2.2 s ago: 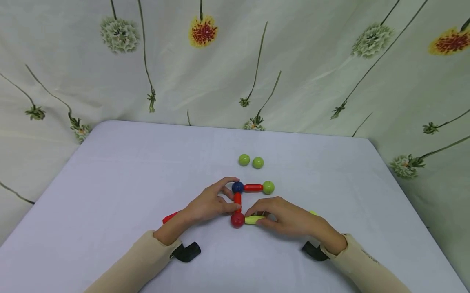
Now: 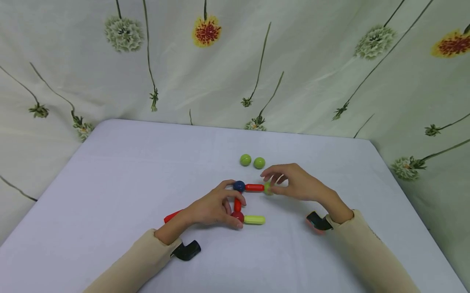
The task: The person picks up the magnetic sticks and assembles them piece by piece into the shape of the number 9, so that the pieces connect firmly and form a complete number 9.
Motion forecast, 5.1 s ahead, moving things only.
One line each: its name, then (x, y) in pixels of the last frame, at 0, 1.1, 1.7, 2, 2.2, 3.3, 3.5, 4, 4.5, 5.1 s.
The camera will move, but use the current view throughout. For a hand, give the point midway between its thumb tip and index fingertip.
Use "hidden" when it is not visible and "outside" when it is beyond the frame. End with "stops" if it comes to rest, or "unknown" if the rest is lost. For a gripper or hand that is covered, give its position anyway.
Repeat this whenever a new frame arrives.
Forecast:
green magnetic ball: (259, 163) hidden (259, 164) (263, 166) (267, 167) (279, 204) (279, 208) (278, 215) (273, 219) (272, 220)

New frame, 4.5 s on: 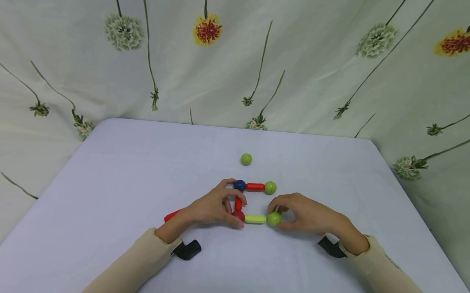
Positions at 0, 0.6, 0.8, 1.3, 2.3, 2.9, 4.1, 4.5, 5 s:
yellow-green magnetic stick: (319, 220) (319, 220) (319, 220) (319, 220) (319, 220) (319, 218) (299, 202) (280, 202) (273, 202)
right hand: (264, 221) (263, 221) (263, 221) (275, 214) (310, 218) (308, 218) (287, 201) (269, 199) (262, 199)

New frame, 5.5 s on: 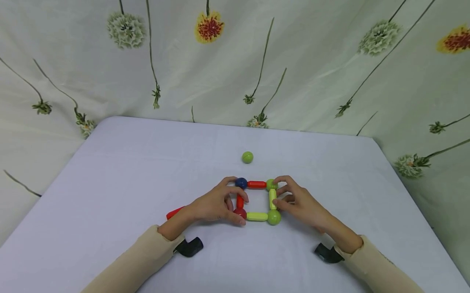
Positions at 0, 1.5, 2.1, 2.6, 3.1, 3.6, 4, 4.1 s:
left hand: (238, 212) (238, 209) (238, 208) (238, 204) stops
right hand: (263, 193) (264, 187) (263, 186) (261, 194) (263, 194) (284, 206) (298, 213) (300, 214)

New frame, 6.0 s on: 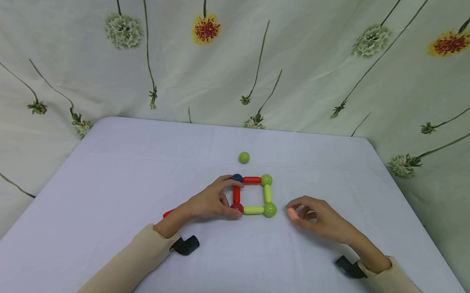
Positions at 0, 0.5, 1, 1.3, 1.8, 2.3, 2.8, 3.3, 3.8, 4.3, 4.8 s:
peach magnetic stick: (295, 217) (286, 225) (281, 226) (277, 226) (274, 226) (274, 226) (271, 221) stops
right hand: (279, 215) (272, 222) (268, 216) (266, 215) (265, 214) (263, 212) (270, 204) (264, 173) (247, 158) (238, 156) (237, 155)

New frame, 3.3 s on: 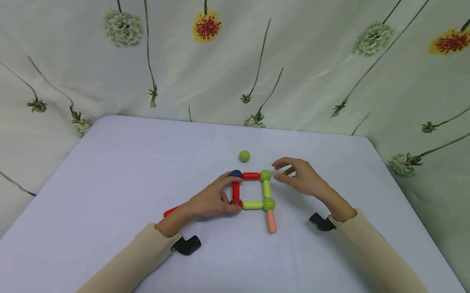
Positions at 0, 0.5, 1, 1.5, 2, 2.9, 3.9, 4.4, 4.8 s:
green magnetic ball: (244, 156) (244, 156) (244, 156) (245, 155) (245, 156) (254, 154) (272, 175) (280, 199) (281, 222)
right hand: (265, 172) (247, 156) (238, 154) (238, 154) (234, 157) (241, 157) (258, 178) (268, 202) (268, 225)

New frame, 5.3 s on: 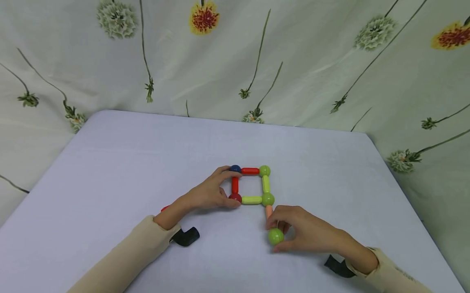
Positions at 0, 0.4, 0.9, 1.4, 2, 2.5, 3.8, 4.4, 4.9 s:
magnetic assembly of red sticks and blue, red and green balls: (235, 172) (235, 172) (235, 168) (236, 165) (235, 164) (236, 162) stops
yellow-green magnetic stick: (252, 200) (252, 200) (251, 196) (250, 192) (250, 191) (250, 189) (252, 185) stops
green magnetic ball: (268, 199) (268, 199) (267, 195) (266, 192) (266, 191) (266, 190) (266, 185) stops
yellow-green magnetic stick: (266, 184) (266, 184) (265, 180) (265, 178) (264, 176) (265, 175) (266, 171) stops
peach magnetic stick: (269, 213) (269, 213) (269, 213) (268, 213) (267, 208) (267, 206) (268, 200) stops
green magnetic ball: (275, 236) (274, 235) (270, 229) (268, 226) (268, 225) (268, 223) (269, 217) stops
red magnetic stick: (165, 208) (165, 208) hidden hidden hidden hidden (174, 208) (193, 202) (221, 206)
left hand: (232, 191) (232, 191) (231, 187) (231, 182) (230, 180) (229, 178) (164, 209) (181, 203) (210, 206)
right hand: (261, 240) (260, 241) (257, 236) (255, 228) (256, 176) (253, 173) (253, 170) stops

